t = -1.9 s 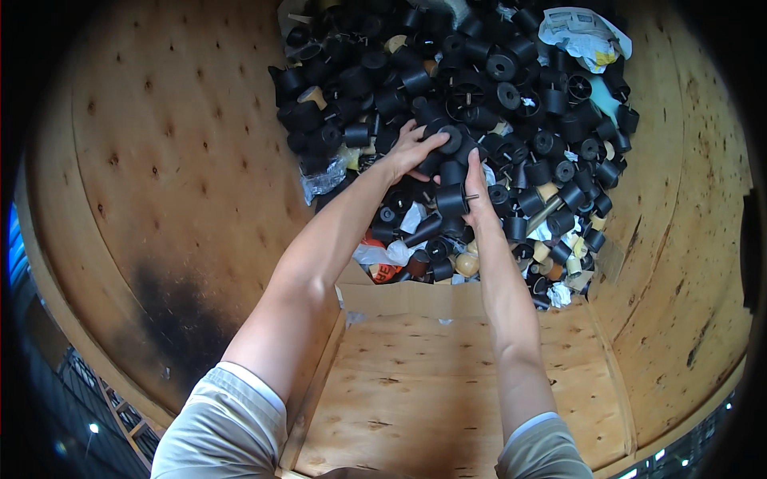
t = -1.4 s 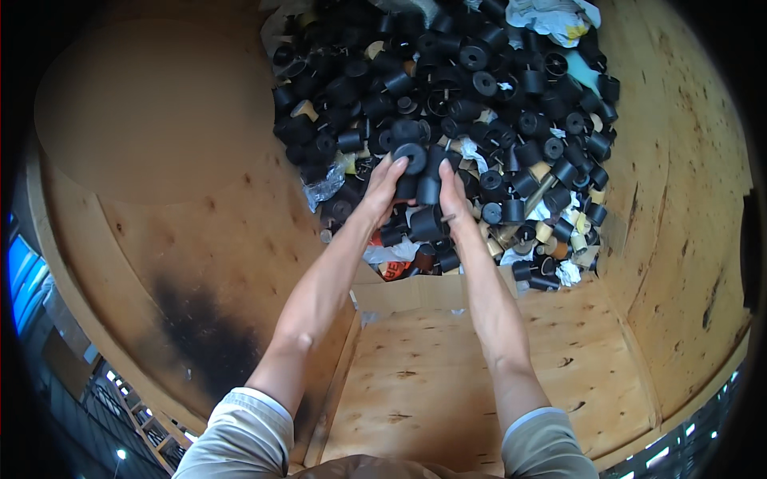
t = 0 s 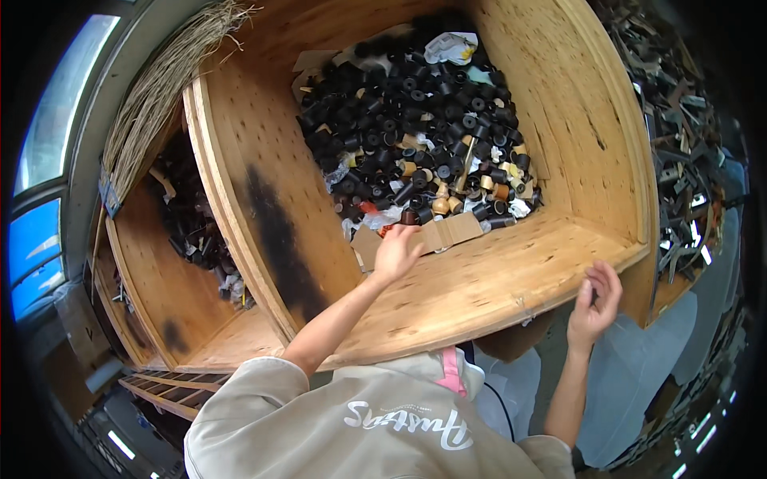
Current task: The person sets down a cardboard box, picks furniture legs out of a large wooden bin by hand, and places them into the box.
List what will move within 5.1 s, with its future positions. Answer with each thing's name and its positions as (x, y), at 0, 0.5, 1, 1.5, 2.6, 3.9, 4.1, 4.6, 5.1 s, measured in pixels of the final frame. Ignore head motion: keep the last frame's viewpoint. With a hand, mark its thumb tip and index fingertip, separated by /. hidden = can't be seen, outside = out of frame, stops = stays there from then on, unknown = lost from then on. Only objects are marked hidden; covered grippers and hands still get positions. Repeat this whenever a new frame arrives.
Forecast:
bunch of black furniture legs: hidden hidden (378, 189) (388, 191) (351, 187) (520, 291) (540, 389) hidden hidden
left hand: (421, 250)/(416, 233) (372, 212)/(377, 180) (376, 205)/(385, 187) (393, 204)/(386, 187) (360, 194)/(347, 181) (491, 309)/(516, 262) (530, 397)/(553, 366) (540, 359)/(538, 337) (408, 243)/(398, 231)
right hand: (579, 279)/(595, 261) (424, 198)/(425, 175) (400, 178)/(384, 154) (397, 178)/(377, 174) (404, 236)/(393, 214) (541, 330)/(577, 274) (544, 411)/(577, 382) (529, 366)/(538, 374) (523, 271)/(530, 241)

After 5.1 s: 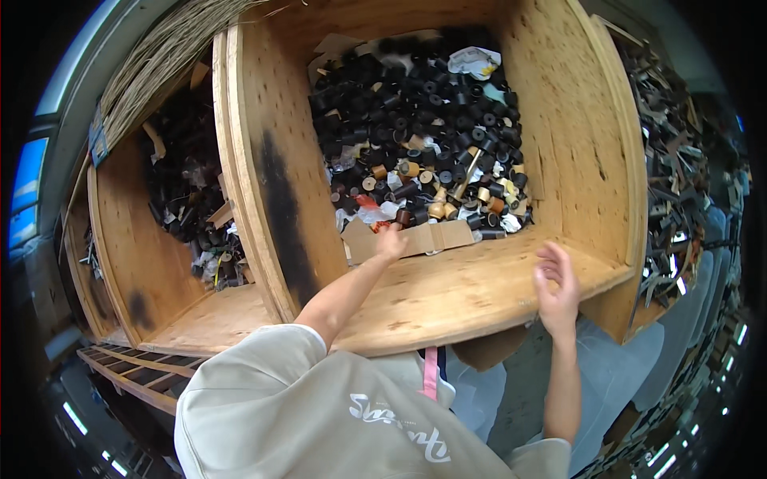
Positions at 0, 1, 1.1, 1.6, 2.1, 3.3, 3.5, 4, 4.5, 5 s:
bunch of black furniture legs: hidden (333, 160) (335, 140) (343, 125) (345, 126) (471, 177) (567, 344) hidden hidden hidden
left hand: (407, 240)/(397, 227) (347, 156)/(328, 153) (344, 139)/(326, 137) (341, 122)/(319, 119) (343, 106)/(321, 105) (472, 193)/(456, 158) (557, 364)/(575, 307) (529, 382)/(552, 362) (427, 187)/(418, 164) (436, 115)/(438, 96)
right hand: (534, 275)/(543, 248) (411, 172)/(419, 169) (388, 143)/(396, 137) (345, 116)/(352, 116) (348, 104)/(348, 117) (476, 180)/(478, 171) (565, 358)/(578, 326) (508, 381)/(525, 389) (528, 200)/(534, 161) (451, 123)/(451, 101)

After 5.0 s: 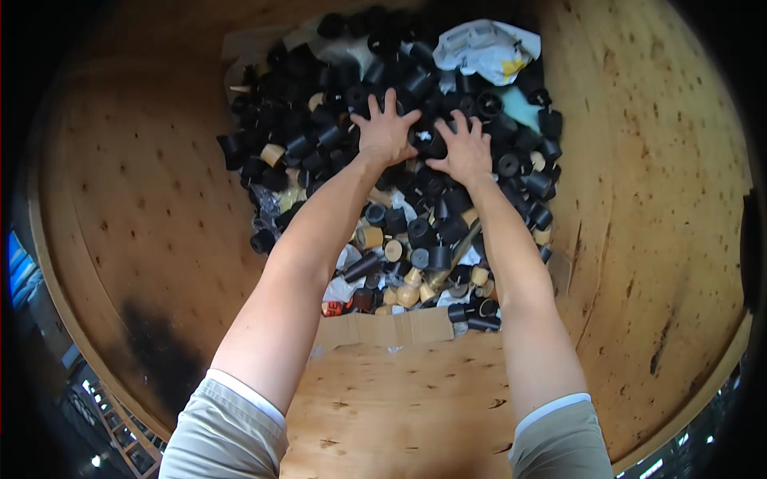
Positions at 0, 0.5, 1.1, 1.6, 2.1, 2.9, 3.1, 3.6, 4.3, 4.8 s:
bunch of black furniture legs: hidden (405, 139) (411, 187) (425, 218) (423, 228) (417, 235) (404, 259) outside hidden hidden
left hand: (410, 153)/(416, 116) (396, 151)/(377, 128) (384, 196)/(369, 178) (397, 212)/(387, 197) (420, 206)/(399, 186) (421, 229)/(403, 205) (408, 253)/(385, 222) outside outside (351, 425)/(356, 410)
right hand: (438, 164)/(440, 125) (425, 138)/(445, 118) (437, 194)/(450, 169) (455, 211)/(467, 197) (430, 219)/(457, 205) (418, 240)/(454, 225) (406, 267)/(450, 239) outside (446, 470)/(461, 474) outside

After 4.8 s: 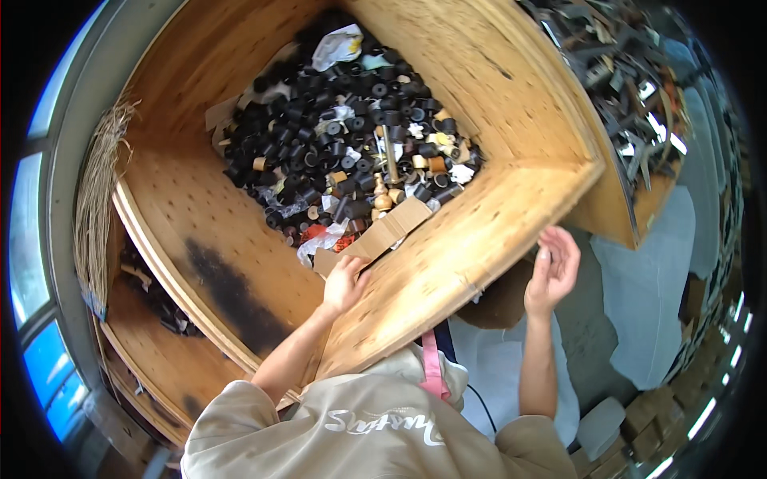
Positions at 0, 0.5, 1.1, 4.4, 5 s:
left hand: (371, 276)/(369, 262) (368, 232)/(371, 215) (360, 205)/(356, 179) (375, 244)/(369, 233) (314, 212)/(298, 197)
right hand: (536, 247)/(552, 227) (436, 210)/(425, 193) (379, 199)/(368, 181) (516, 243)/(526, 215) (387, 131)/(381, 108)

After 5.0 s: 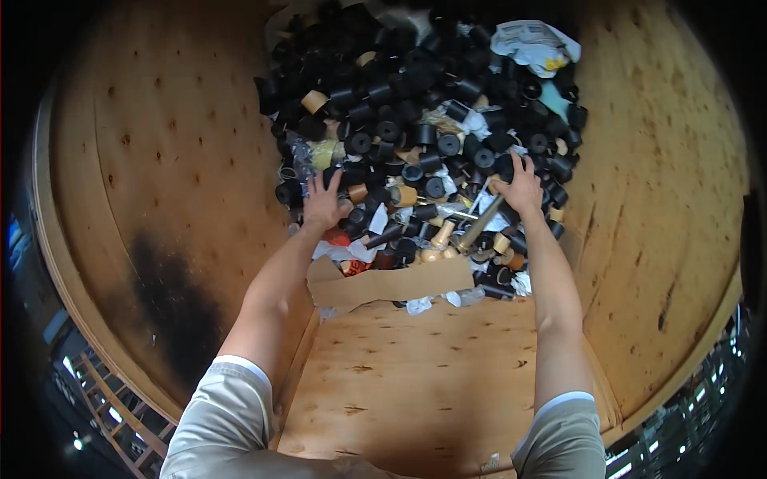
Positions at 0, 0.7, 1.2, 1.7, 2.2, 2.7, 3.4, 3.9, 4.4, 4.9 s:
handful of black furniture legs: (331, 178) (436, 171) (448, 165) (421, 153) (374, 160) (392, 287) outside hidden hidden hidden
handful of black furniture legs: (507, 166) (493, 164) (473, 169) (475, 145) (468, 149) (511, 335) outside (451, 428) hidden hidden
long white ribbon: hidden hidden hidden hidden hidden hidden (479, 414) (478, 364) (588, 370) (390, 230)
left hand: (347, 205)/(338, 172) (436, 197)/(437, 170) (446, 192)/(452, 165) (436, 177)/(430, 154) (342, 135)/(386, 137) (339, 276)/(409, 250) outside/(482, 477) (458, 436)/(460, 419) outside (351, 371)/(354, 359)
right hand: (503, 187)/(519, 155) (491, 179)/(503, 154) (458, 186)/(474, 160) (468, 174)/(475, 138) (451, 176)/(464, 144) (521, 376)/(499, 302) outside (465, 443)/(464, 423) (494, 459)/(497, 448) (575, 389)/(593, 362)

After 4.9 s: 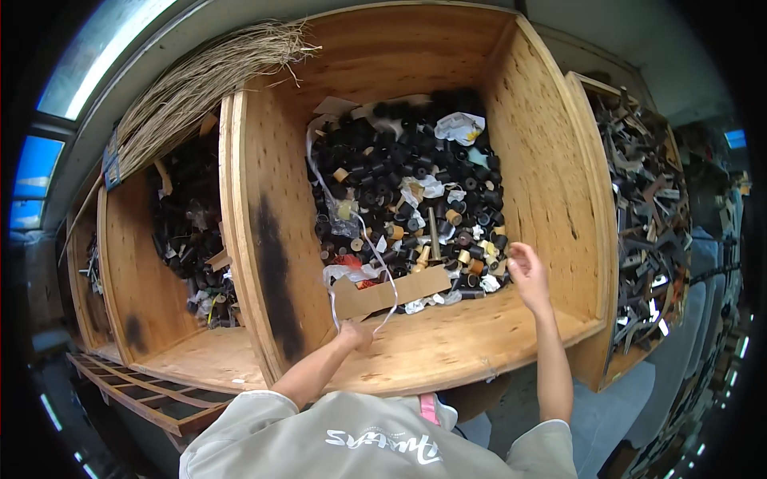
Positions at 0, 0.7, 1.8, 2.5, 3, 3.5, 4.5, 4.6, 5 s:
bunch of black furniture legs: hidden (388, 171) (382, 188) (388, 194) hidden hidden hidden hidden hidden
handful of black furniture legs: hidden hidden hidden hidden hidden (349, 194) (358, 200) (350, 200) (344, 225)
handful of black furniture legs: hidden hidden hidden hidden hidden (409, 175) (382, 190) (382, 189) (388, 201)
left hand: (368, 344)/(370, 339) (384, 187)/(382, 164) (379, 179)/(375, 182) (389, 181)/(386, 180) (367, 222)/(365, 212) (362, 201)/(348, 179) (364, 212)/(364, 196) (359, 214)/(358, 198) (338, 212)/(341, 209)
right hand: (510, 264)/(513, 247) (404, 181)/(388, 152) (394, 195)/(392, 171) (396, 186)/(398, 185) (413, 192)/(414, 174) (410, 183)/(408, 165) (370, 186)/(377, 175) (370, 185)/(378, 173) (385, 197)/(385, 188)

